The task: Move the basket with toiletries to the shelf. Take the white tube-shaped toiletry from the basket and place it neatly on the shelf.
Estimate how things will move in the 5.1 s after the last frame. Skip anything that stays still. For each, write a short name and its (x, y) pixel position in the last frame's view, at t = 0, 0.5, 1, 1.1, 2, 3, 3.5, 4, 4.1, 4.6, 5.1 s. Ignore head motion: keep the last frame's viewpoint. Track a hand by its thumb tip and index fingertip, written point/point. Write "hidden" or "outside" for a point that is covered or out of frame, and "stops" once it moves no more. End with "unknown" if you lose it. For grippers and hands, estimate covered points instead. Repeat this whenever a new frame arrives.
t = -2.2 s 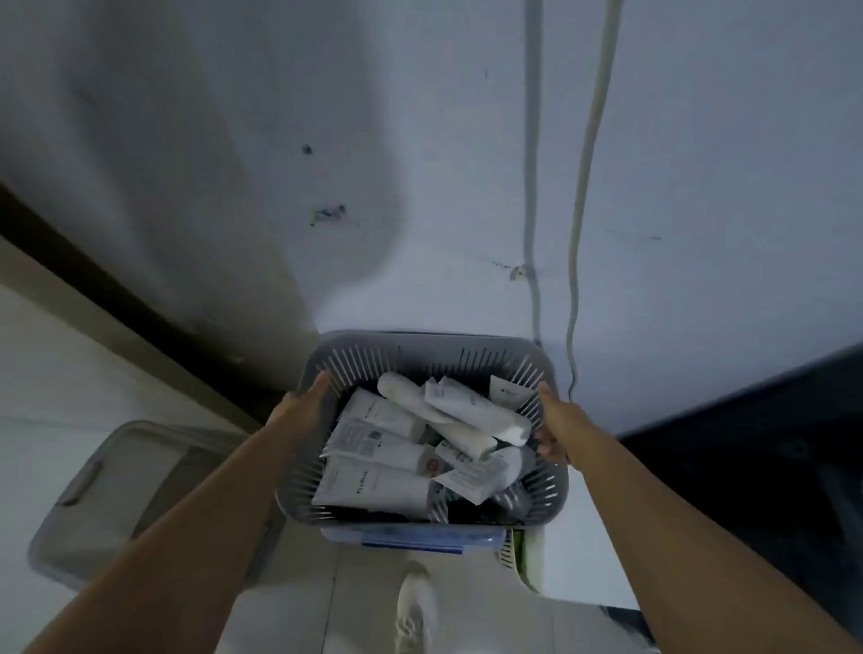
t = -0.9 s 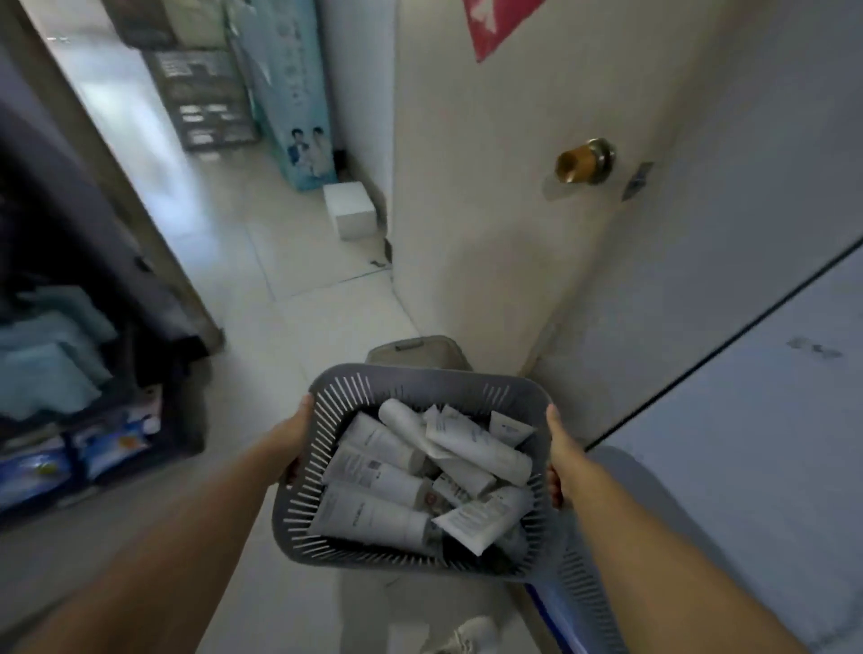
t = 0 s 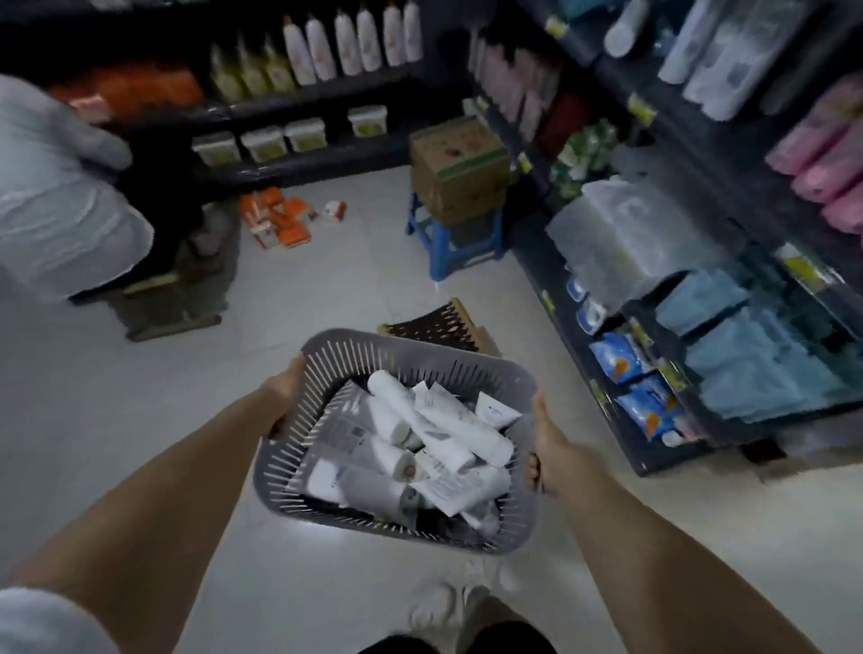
gray plastic basket: (398, 440) (359, 404) (300, 257) (295, 219) (390, 48) (463, 121) (462, 116) (462, 110) (462, 105) (472, 114) (472, 114)
white Floral tube: (364, 488) (364, 488) (364, 488) (364, 488) (364, 488) (364, 488) (364, 488) (364, 488) (364, 488) (432, 104) (427, 101)
left hand: (305, 346)/(312, 406) (221, 359)/(231, 417) (176, 173)/(167, 224) (172, 123)/(168, 179) outside (440, 32)/(434, 83) (446, 28)/(432, 65) (449, 35)/(432, 64) (449, 45)/(436, 49) (448, 94)/(426, 93) (442, 94)/(434, 109)
right hand: (539, 382)/(526, 446) (440, 300)/(457, 348) (382, 189)/(386, 220) (381, 150)/(382, 183) outside/(453, 5) (524, 76)/(515, 121) unknown

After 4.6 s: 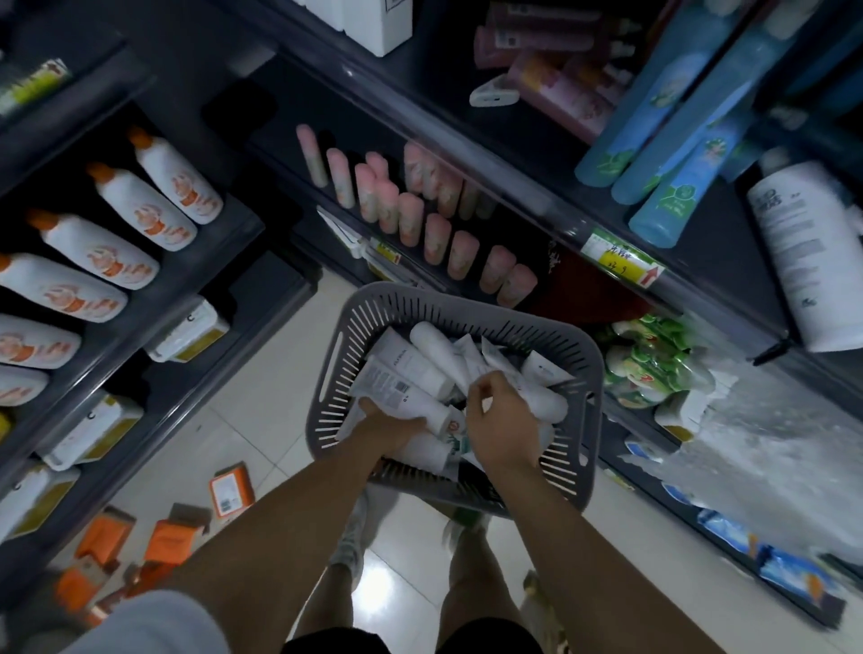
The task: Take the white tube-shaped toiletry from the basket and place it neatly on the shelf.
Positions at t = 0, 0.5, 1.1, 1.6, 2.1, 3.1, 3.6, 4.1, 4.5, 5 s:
white Floral tube: (405, 444) (396, 444) (371, 366) (369, 361) (372, 298) outside hidden hidden hidden hidden
white Floral tube: (401, 398) (401, 398) (401, 398) (413, 399) (454, 345) outside hidden hidden hidden hidden
left hand: (429, 418)/(357, 395) (418, 425)/(402, 430) (358, 354)/(375, 345) (318, 327)/(371, 347) (323, 286)/(365, 302) unknown
right hand: (477, 384)/(479, 391) (473, 415)/(476, 430) (427, 372)/(435, 380) (406, 430)/(411, 393) (436, 402)/(473, 397) unknown

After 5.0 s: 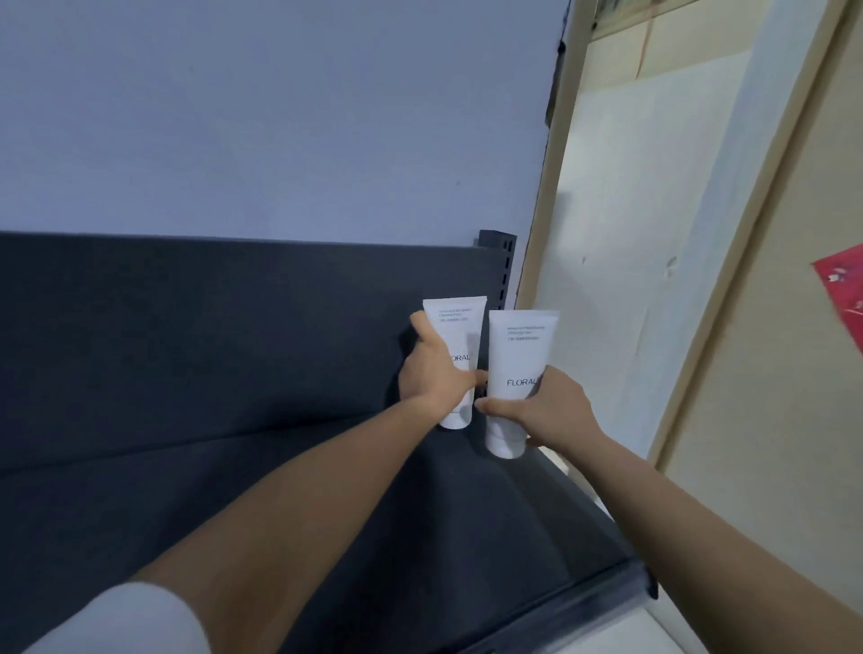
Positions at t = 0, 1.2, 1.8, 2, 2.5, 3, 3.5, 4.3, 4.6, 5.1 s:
white Floral tube: (516, 380) (489, 384) (477, 370) stops
left hand: (485, 370)/(437, 332) (426, 391)/(403, 324) (277, 398)/(240, 349) (175, 417)/(124, 353) unknown
right hand: (478, 403)/(495, 387) (451, 410)/(481, 386) (437, 389)/(526, 333) (295, 405)/(347, 322) unknown

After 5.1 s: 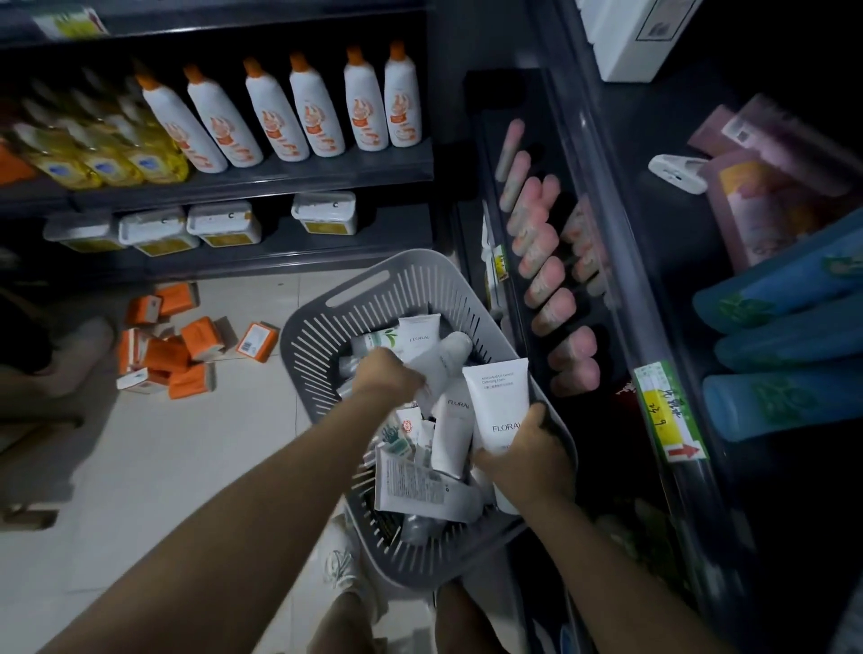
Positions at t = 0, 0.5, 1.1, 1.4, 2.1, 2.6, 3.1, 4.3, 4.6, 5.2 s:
white Floral tube: (502, 421) (497, 417) (494, 407) (499, 397) hidden hidden hidden hidden hidden hidden
white Floral tube: (434, 369) (427, 333) (409, 316) (386, 324) hidden hidden hidden hidden hidden hidden
left hand: (419, 381)/(405, 385) (444, 347)/(415, 371) (423, 318)/(421, 325) (393, 326)/(398, 339) unknown
right hand: (479, 450)/(525, 421) (469, 440)/(520, 422) (472, 429)/(516, 404) (477, 420)/(525, 396) unknown

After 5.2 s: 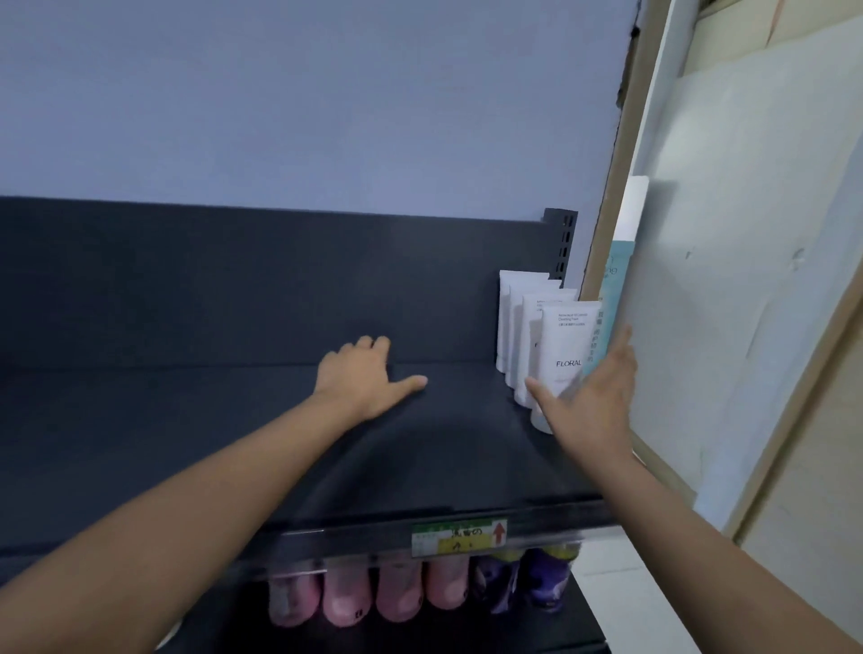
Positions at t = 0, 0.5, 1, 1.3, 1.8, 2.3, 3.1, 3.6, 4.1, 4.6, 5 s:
white Floral tube: hidden hidden outside outside outside outside outside hidden hidden outside (377, 331)
white Floral tube: outside outside outside outside outside outside outside outside hidden (60, 367) (533, 377)
left hand: (427, 376)/(383, 342) outside unknown
right hand: (527, 379)/(626, 321) outside unknown

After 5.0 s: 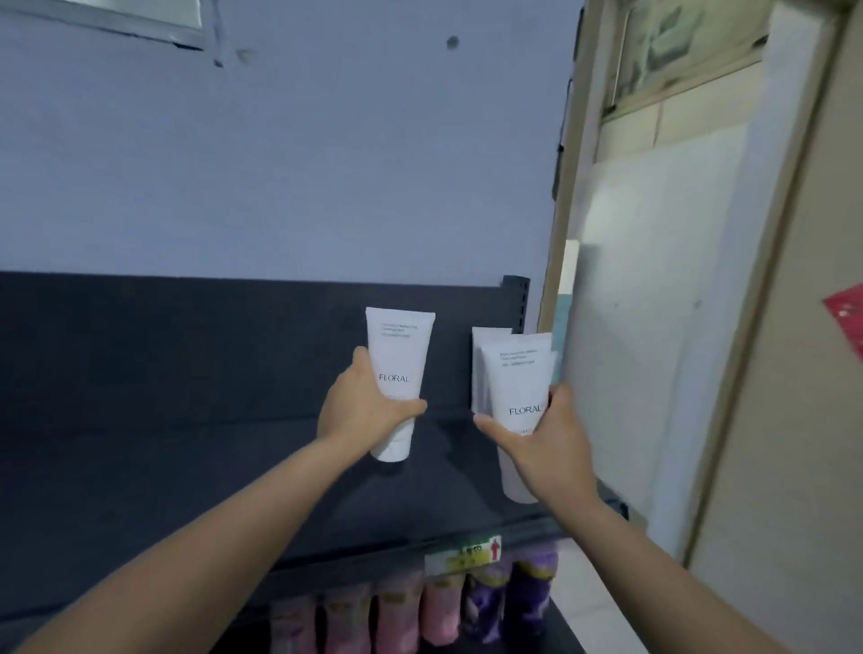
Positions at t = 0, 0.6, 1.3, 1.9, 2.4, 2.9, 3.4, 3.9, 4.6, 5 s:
white Floral tube: (396, 382) (430, 395) (438, 370) (431, 360) (431, 360) hidden hidden hidden hidden hidden
white Floral tube: (520, 411) (491, 419) (476, 407) (458, 388) (444, 360) hidden hidden hidden hidden hidden
left hand: (426, 402)/(379, 374) (459, 417)/(416, 389) (456, 387)/(430, 371) (414, 425)/(398, 387) (323, 420)/(279, 385) outside unknown
right hand: (477, 415)/(531, 392) (456, 428)/(494, 406) (444, 425)/(477, 396) (430, 404)/(461, 388) (389, 390)/(448, 354) outside unknown

